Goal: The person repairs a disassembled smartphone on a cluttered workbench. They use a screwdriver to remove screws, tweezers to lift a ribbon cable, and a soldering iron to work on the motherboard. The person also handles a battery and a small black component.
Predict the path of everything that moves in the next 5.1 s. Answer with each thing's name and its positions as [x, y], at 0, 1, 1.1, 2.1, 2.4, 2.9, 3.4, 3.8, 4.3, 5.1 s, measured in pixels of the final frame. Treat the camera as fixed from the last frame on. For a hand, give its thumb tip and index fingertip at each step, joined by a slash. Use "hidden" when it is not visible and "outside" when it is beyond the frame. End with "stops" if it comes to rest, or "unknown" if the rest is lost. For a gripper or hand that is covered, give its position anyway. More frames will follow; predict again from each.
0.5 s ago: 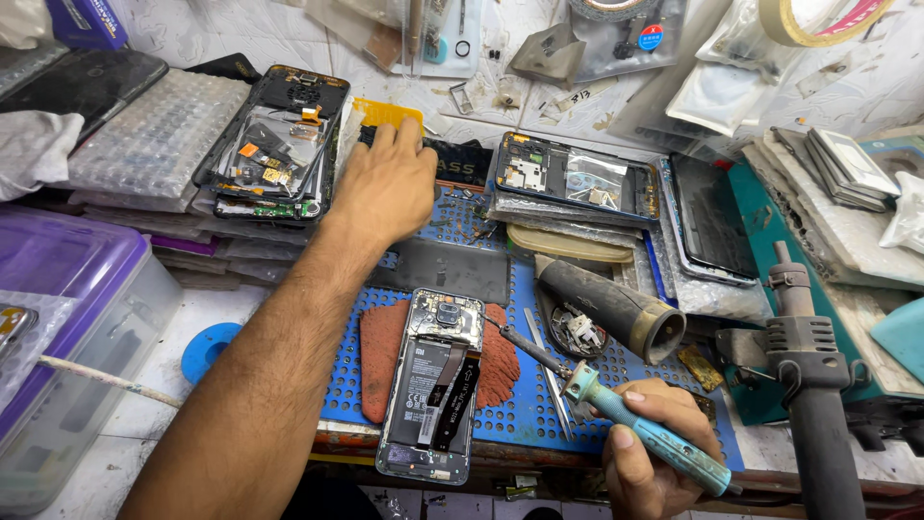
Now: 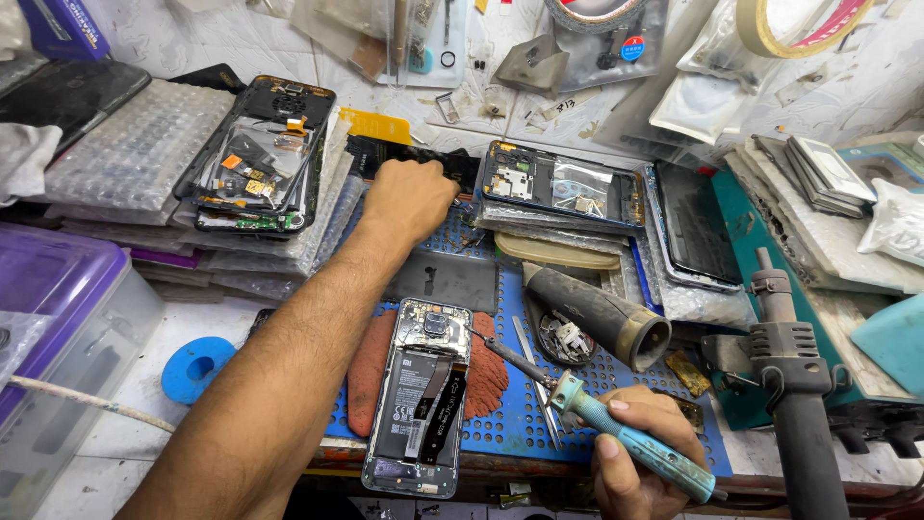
soldering iron with light blue handle: [596, 413] [610, 409] [607, 407] [609, 402] [604, 407] [609, 404] [610, 401] [611, 406] outside [717, 380]
left hand: [440, 192]/[441, 196] [438, 179]/[438, 181] [438, 180]/[442, 181] [434, 183]/[436, 180] [436, 175]/[432, 180] [422, 179]/[422, 184] [435, 208]/[447, 211] [440, 203]/[449, 204] [450, 357]/[447, 336] outside
right hand: [607, 435]/[621, 406] [619, 433]/[640, 403] [618, 433]/[639, 403] [617, 426]/[633, 395] [612, 425]/[629, 393] [621, 426]/[637, 395] [624, 427]/[640, 397] [621, 430]/[638, 399] outside [703, 425]/[700, 394]

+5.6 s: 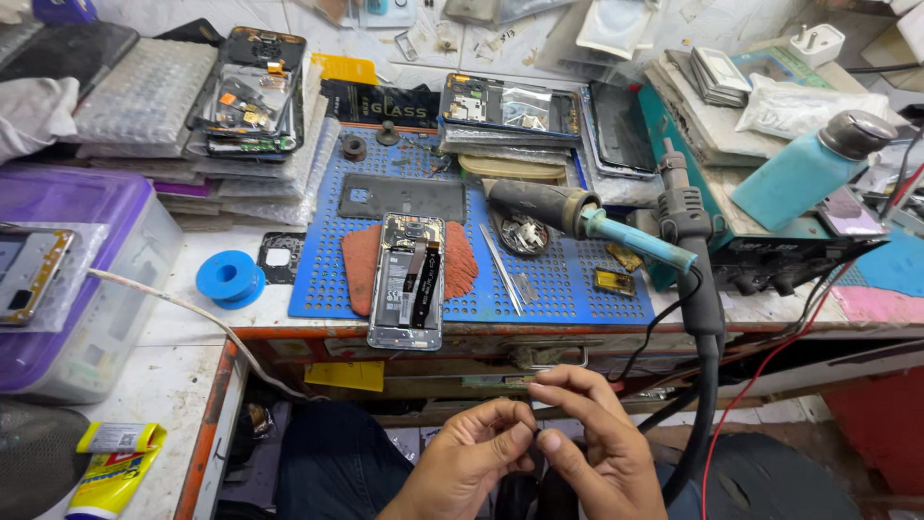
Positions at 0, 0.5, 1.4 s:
left hand: [520, 430]/[529, 425] [559, 496]/[563, 493] [555, 479]/[550, 438]
right hand: [547, 435]/[540, 393] [596, 422]/[585, 418] [647, 431]/[620, 437]

